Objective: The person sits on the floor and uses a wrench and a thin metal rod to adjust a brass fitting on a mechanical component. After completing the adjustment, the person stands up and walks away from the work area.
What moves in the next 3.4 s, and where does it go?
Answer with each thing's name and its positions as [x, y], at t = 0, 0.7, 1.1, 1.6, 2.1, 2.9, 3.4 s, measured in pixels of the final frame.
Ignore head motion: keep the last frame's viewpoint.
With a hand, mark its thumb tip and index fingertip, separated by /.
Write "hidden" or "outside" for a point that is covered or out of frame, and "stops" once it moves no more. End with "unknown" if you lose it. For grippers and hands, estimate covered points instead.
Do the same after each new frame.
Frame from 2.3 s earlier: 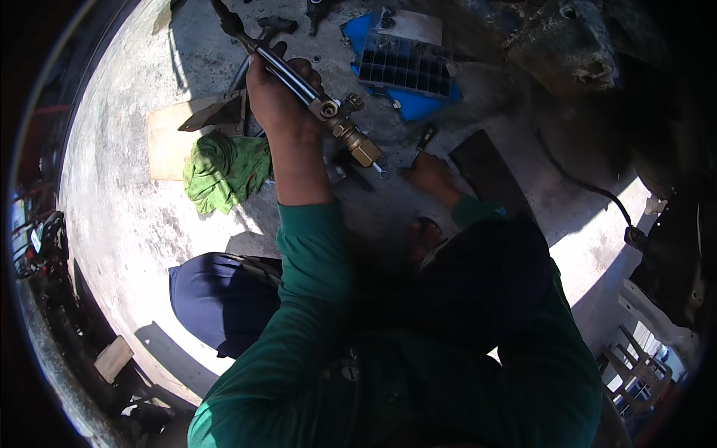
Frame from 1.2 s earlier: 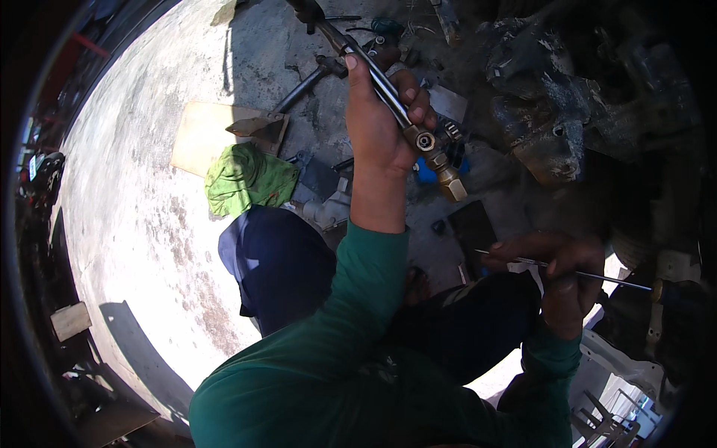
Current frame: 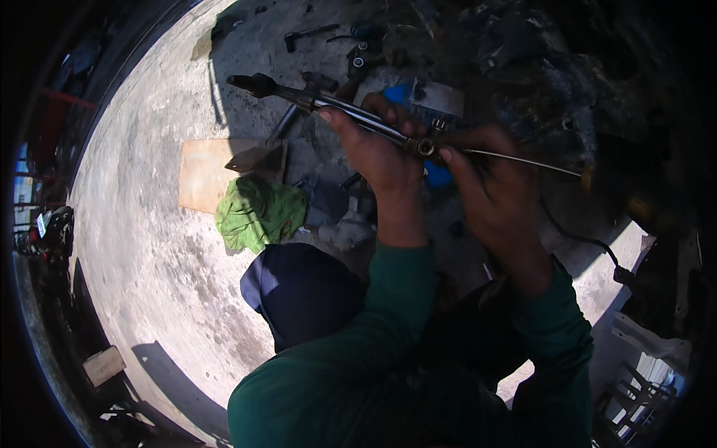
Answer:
long thin screwdriver with black and yellow handle: [547, 166] [559, 186] [560, 188] [557, 179] [557, 158] [552, 141] [545, 142]

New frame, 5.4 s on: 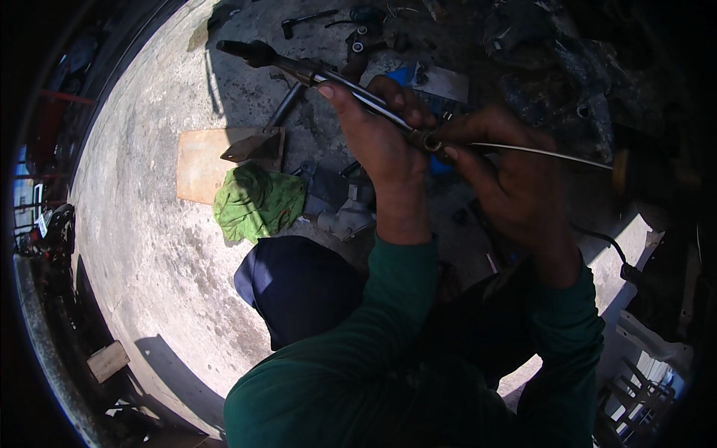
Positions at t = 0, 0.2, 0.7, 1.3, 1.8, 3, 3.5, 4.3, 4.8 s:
long thin screwdriver with black and yellow handle: [565, 157] [566, 140] [561, 131] [562, 124] [566, 130] [561, 127] [565, 132] [568, 137] [567, 140]

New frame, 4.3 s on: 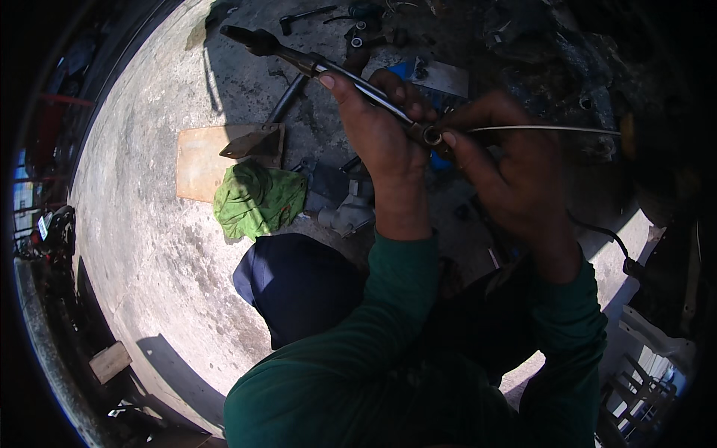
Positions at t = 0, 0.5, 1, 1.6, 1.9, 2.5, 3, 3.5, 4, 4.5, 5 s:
metal gas torch with brass fittings: [373, 93] [375, 93] [372, 93] [373, 92] [371, 93] [371, 92] [372, 92] [372, 93] [363, 95] [355, 98] [355, 98]
long thin screwdriver with black and yellow handle: [570, 129] [569, 133] [568, 129] [570, 128] [576, 131] [574, 133] [576, 130] [576, 163] [566, 222] [563, 241] [562, 244]
left hand: [311, 84]/[366, 53] [318, 80]/[372, 57] [315, 80]/[369, 57] [317, 79]/[372, 57] [316, 81]/[367, 56] [313, 82]/[364, 53] [315, 81]/[367, 53] [315, 82]/[369, 55] [301, 95]/[352, 50] [293, 105]/[343, 55] [291, 103]/[346, 56]
right hand: [454, 132]/[452, 125] [455, 134]/[453, 126] [454, 133]/[452, 126] [454, 133]/[454, 126] [459, 134]/[460, 125] [457, 135]/[457, 124] [457, 137]/[462, 128] [456, 147]/[457, 133] [452, 157]/[460, 151] [451, 165]/[469, 165] [449, 167]/[469, 166]

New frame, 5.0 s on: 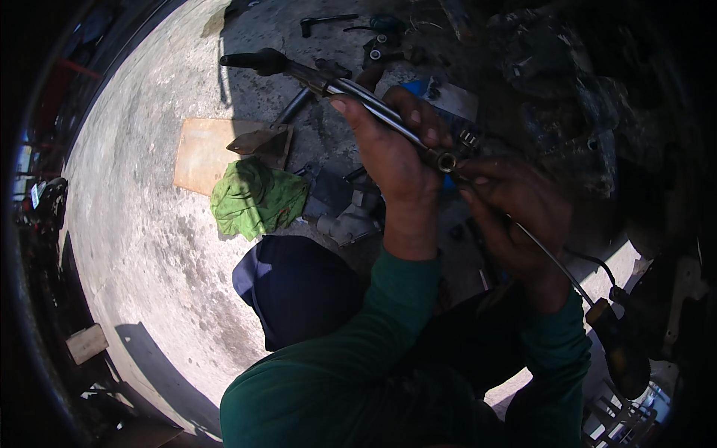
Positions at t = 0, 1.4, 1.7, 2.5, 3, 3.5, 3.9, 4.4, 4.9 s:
long thin screwdriver with black and yellow handle: [562, 268] [574, 264] [574, 264] [577, 260] [575, 259] [571, 261] [578, 257] stops

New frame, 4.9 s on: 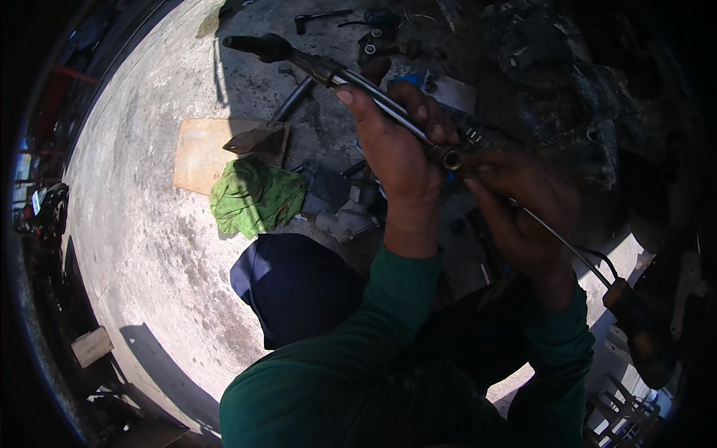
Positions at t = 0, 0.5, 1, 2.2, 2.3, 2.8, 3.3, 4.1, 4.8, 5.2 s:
metal gas torch with brass fittings: [390, 105] [386, 103] [392, 104] [392, 106] [392, 106] [397, 105] [394, 105] [394, 105] [402, 101] [407, 102]
long thin screwdriver with black and yellow handle: [575, 250] [588, 245] [588, 240] [570, 275] [572, 276] [577, 277] [574, 278] [578, 275] [591, 243] [578, 269]
left hand: [328, 98]/[386, 62] [323, 95]/[385, 62] [331, 92]/[392, 60] [329, 94]/[394, 60] [329, 94]/[394, 60] [331, 94]/[395, 60] [330, 94]/[394, 60] [330, 93]/[392, 60] [348, 80]/[405, 57] [355, 79]/[410, 59]
right hand: [473, 182]/[484, 177] [479, 180]/[490, 174] [475, 179]/[485, 173] [469, 188]/[487, 190] [470, 189]/[489, 192] [473, 192]/[490, 191] [472, 192]/[489, 191] [473, 190]/[489, 191] [480, 186]/[485, 172] [484, 190]/[491, 180]

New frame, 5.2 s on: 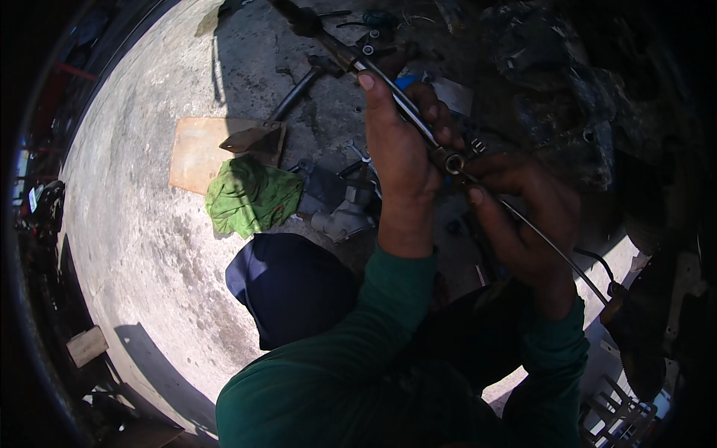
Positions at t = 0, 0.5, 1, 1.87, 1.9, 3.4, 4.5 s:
long thin screwdriver with black and yellow handle: [575, 268] [582, 252] [584, 254] [585, 254] [585, 254] [584, 251] [598, 245]
left hand: [354, 77]/[408, 59] [345, 87]/[403, 59] [336, 92]/[394, 57] [334, 96]/[391, 59] [334, 96]/[391, 59] [337, 92]/[397, 57] [353, 78]/[415, 60]
right hand: [481, 189]/[488, 180] [485, 183]/[491, 174] [483, 182]/[491, 178] [483, 186]/[490, 179] [482, 186]/[490, 179] [483, 182]/[491, 175] [493, 184]/[504, 182]

